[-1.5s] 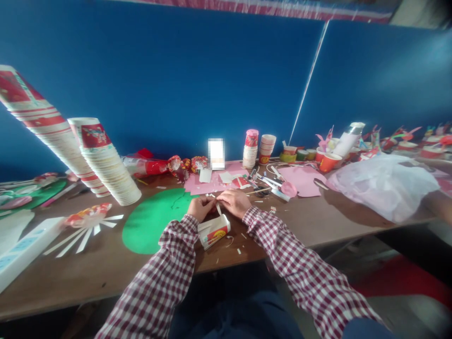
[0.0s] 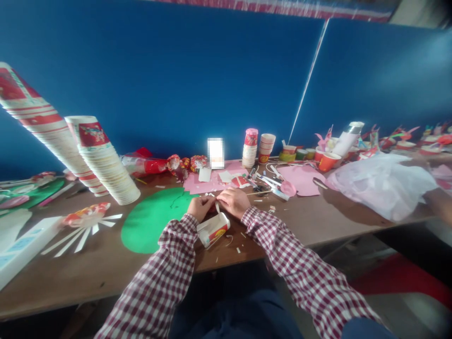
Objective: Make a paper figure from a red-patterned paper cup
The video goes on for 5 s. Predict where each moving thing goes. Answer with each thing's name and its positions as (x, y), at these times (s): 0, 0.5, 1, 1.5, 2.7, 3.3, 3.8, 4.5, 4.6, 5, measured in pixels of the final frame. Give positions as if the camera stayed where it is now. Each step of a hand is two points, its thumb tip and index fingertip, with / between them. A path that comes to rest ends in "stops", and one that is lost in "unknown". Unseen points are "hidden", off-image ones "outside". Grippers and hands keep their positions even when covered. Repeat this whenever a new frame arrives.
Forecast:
red-patterned paper cup cut into strips: (213, 229) (212, 227) (212, 226) (213, 226) (214, 224) (214, 223) (213, 221) stops
left hand: (217, 199)/(217, 204) (218, 201)/(217, 202) (217, 201)/(213, 193) (215, 198)/(214, 194) (217, 200)/(212, 193) (215, 198)/(216, 206) (217, 199)/(218, 201) stops

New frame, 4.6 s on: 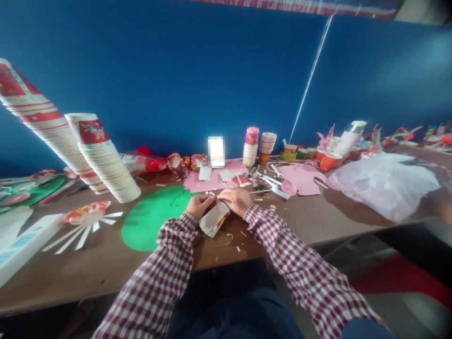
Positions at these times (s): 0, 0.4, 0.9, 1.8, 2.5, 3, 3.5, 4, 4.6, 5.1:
red-patterned paper cup cut into strips: (215, 218) (215, 218) (213, 216) (214, 213) (207, 212) (205, 211) (218, 207) (217, 211) (219, 216) (216, 221)
thin wooden stick: (257, 193) (258, 191) (259, 195) (259, 194) (223, 190) (258, 199) stops
left hand: (215, 198)/(217, 200) (216, 199)/(216, 198) (216, 199)/(213, 194) (212, 193)/(214, 192) (195, 206)/(198, 199) (196, 206)/(194, 207) (216, 196)/(218, 195) (215, 200)/(213, 194) (221, 209)/(220, 209) (215, 200)/(215, 198)
right hand: (219, 199)/(216, 199) (220, 200)/(217, 197) (221, 198)/(219, 198) (222, 196)/(221, 196) (225, 194)/(221, 192) (225, 195)/(221, 193) (221, 194)/(221, 190) (216, 197)/(220, 197) (223, 191)/(226, 193) (221, 192)/(221, 192)

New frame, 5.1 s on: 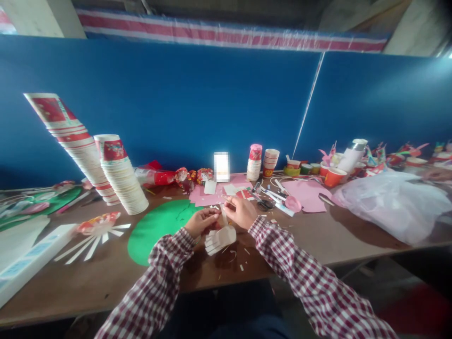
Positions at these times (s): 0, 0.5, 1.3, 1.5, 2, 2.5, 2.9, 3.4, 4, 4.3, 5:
red-patterned paper cup cut into strips: (220, 236) (217, 228) (218, 227) (219, 228) (220, 229) (220, 228) (218, 229) (218, 228) (218, 211) (220, 214) (219, 202)
left hand: (219, 215)/(219, 213) (219, 212)/(217, 213) (217, 212)/(216, 213) (217, 211)/(216, 212) (219, 212)/(218, 213) (217, 211)/(215, 213) (217, 213)/(216, 212) (218, 212)/(218, 211) (210, 197)/(209, 202) (216, 195)/(215, 199) (210, 189)/(217, 191)
right hand: (225, 207)/(225, 207) (221, 209)/(221, 201) (220, 213)/(221, 206) (222, 213)/(221, 206) (221, 212)/(223, 207) (219, 211)/(220, 206) (222, 212)/(220, 207) (221, 212)/(219, 207) (227, 202)/(229, 207) (229, 201)/(228, 204) (226, 195)/(226, 196)

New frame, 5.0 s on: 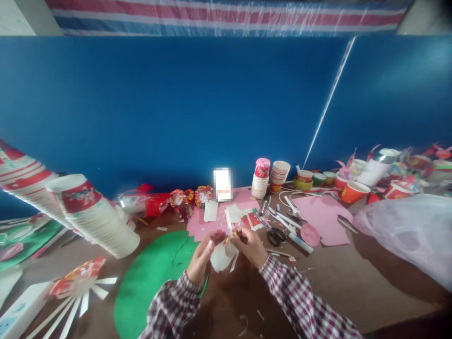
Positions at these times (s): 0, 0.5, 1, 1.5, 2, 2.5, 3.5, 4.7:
red-patterned paper cup cut into strips: (224, 251) (225, 254) (228, 258) (231, 257) (230, 261) (232, 251) (232, 252) (229, 256)
left hand: (213, 240)/(221, 233) (234, 267)/(228, 238) (231, 258)/(229, 241) (231, 257)/(226, 239) (228, 244)/(226, 240) (230, 260)/(224, 237) (227, 264)/(225, 240) (228, 243)/(230, 249)
right hand: (232, 238)/(233, 237) (230, 241)/(229, 240) (231, 242)/(228, 242) (232, 241)/(232, 241) (231, 245)/(232, 239) (233, 238)/(235, 232) (231, 241)/(230, 242) (228, 249)/(230, 239)

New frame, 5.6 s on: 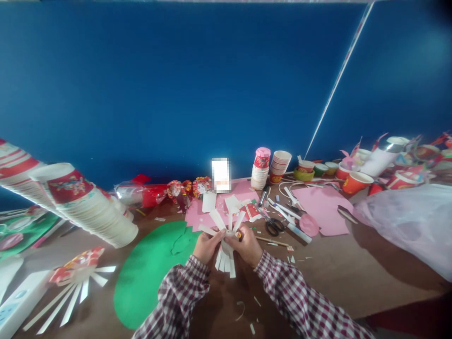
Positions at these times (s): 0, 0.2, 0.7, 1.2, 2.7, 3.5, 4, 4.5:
red-patterned paper cup cut into strips: (226, 245) (226, 243) (227, 243) (230, 235) (227, 244) stops
left hand: (225, 230)/(227, 234) (225, 229)/(230, 228) (228, 230)/(230, 234) (224, 243)/(220, 229) (229, 239)/(226, 229) (224, 243)/(225, 231) stops
right hand: (226, 237)/(227, 229) (226, 237)/(227, 228) (226, 236)/(227, 228) (230, 230)/(233, 230) (229, 236)/(230, 238) stops

